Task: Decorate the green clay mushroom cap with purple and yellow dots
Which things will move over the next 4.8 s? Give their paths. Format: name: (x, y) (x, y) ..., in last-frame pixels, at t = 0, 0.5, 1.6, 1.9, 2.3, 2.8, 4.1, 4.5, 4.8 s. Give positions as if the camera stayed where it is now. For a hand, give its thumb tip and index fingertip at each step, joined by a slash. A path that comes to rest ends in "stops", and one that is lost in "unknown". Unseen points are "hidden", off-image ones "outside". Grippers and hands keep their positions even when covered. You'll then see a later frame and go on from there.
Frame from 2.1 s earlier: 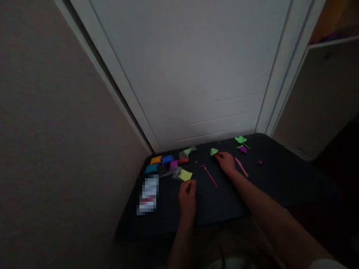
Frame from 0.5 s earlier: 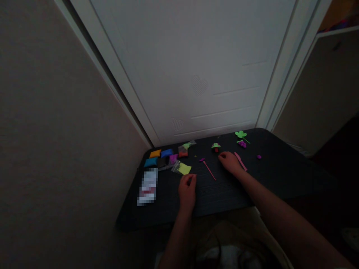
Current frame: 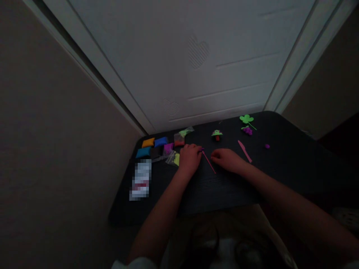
left hand: (203, 151)/(201, 146) (204, 150)/(205, 150) (208, 154)/(210, 154) (207, 154)/(208, 156) (208, 153)/(208, 155) (208, 154)/(208, 156) (202, 149)/(203, 152) (197, 151)/(199, 152) (198, 152)/(199, 153)

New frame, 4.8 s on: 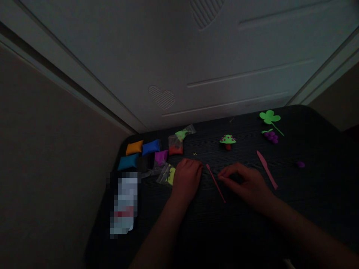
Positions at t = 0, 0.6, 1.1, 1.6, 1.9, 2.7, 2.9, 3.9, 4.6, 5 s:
pink plastic clay knife: (267, 169) (267, 169) (267, 169) (267, 169) (267, 169) (267, 169) (267, 169) (263, 160) (258, 160) (234, 173)
left hand: (202, 167)/(203, 166) (201, 167)/(204, 165) (203, 167)/(204, 165) (204, 167)/(205, 163) (213, 171)/(217, 172) (215, 171)/(218, 170) (216, 173)/(217, 173) (217, 173)/(219, 173) (231, 176)/(227, 175) (224, 177)/(224, 175)
right hand: (223, 179)/(223, 178) (222, 176)/(219, 178) (224, 175)/(217, 172) (223, 176)/(222, 174) (224, 174)/(218, 170) (228, 173)/(220, 165) (229, 173)/(220, 166) (260, 165)/(260, 158) (258, 166)/(255, 163) (244, 179)/(235, 173)

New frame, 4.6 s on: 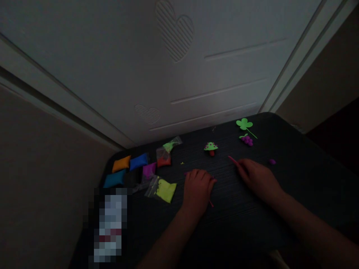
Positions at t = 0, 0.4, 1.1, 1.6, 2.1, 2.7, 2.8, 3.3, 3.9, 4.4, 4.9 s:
pink plastic clay knife: (236, 163) (217, 177) (215, 177) (215, 177) (214, 177) (221, 170) (224, 165) (227, 163) (229, 161) (222, 162) (212, 164)
left hand: (215, 181)/(213, 181) (209, 183)/(210, 181) (209, 181)/(211, 180) (210, 181)/(212, 181) (210, 182)/(211, 182) (208, 181)/(209, 179) (206, 181)/(208, 179) (210, 179)/(212, 174) (207, 172)/(207, 171) (204, 177)/(205, 175) (201, 174)/(208, 174)
right hand: (238, 169)/(236, 167) (227, 182)/(219, 177) (225, 178)/(218, 175) (225, 180)/(218, 177) (226, 180)/(219, 177) (231, 173)/(225, 168) (234, 168)/(228, 164) (234, 166)/(232, 167) (234, 166)/(230, 163) (208, 182)/(202, 176) (215, 177)/(214, 175)

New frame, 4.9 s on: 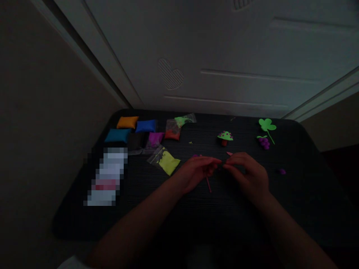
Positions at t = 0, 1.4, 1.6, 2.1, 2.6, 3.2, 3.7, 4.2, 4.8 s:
left hand: (213, 160)/(219, 161) (218, 170)/(218, 171) (216, 166)/(216, 169) (212, 160)/(213, 169) (218, 168)/(217, 167) (218, 168)/(216, 151) (217, 167)/(212, 147) (215, 165)/(212, 147) (205, 155)/(206, 147)
right hand: (226, 167)/(225, 165) (219, 176)/(221, 167) (218, 177)/(219, 168) (221, 175)/(219, 166) (224, 171)/(222, 164) (219, 175)/(217, 165) (221, 173)/(215, 165) (224, 168)/(221, 164) (233, 162)/(231, 158)

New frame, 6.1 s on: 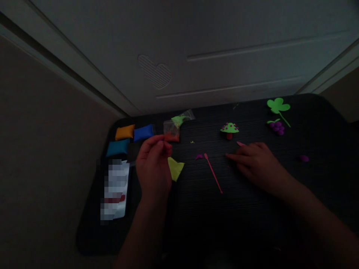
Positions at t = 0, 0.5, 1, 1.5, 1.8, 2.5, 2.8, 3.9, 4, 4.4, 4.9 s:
bag of yellow clay: (175, 169) (175, 169) (175, 169) (175, 169) (175, 169) (177, 172) (184, 183) (207, 96) (207, 98) (215, 111) (215, 133)
left hand: (162, 143)/(162, 137) (163, 143)/(162, 137) (163, 143)/(164, 138) (164, 142)/(164, 137) (159, 141)/(157, 134) (159, 169)/(162, 170) (168, 158)/(172, 154) (225, 124)/(218, 127) (229, 126)/(222, 131) (220, 130)/(217, 140) (224, 139)/(217, 115)
right hand: (237, 163)/(227, 157) (238, 166)/(227, 160) (238, 166)/(227, 159) (238, 165)/(228, 158) (244, 155)/(236, 147) (238, 157)/(231, 151) (244, 165)/(231, 147) (234, 124)/(231, 127) (232, 128)/(229, 130) (239, 117)/(240, 125) (251, 126)/(256, 118)

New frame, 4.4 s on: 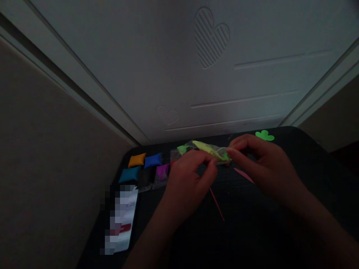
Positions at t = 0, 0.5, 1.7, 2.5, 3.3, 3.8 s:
bag of yellow clay: (211, 152) (211, 167) (214, 171) (209, 165) stops
left hand: (216, 163)/(215, 169) (218, 170)/(212, 153) (225, 175)/(223, 166) (216, 165)/(213, 158) (216, 165)/(211, 157) (215, 166)/(210, 157)
right hand: (227, 154)/(229, 158) (233, 162)/(235, 157) (233, 174)/(227, 174) (243, 153)/(240, 154) (245, 141)/(238, 140) (247, 143)/(246, 141)

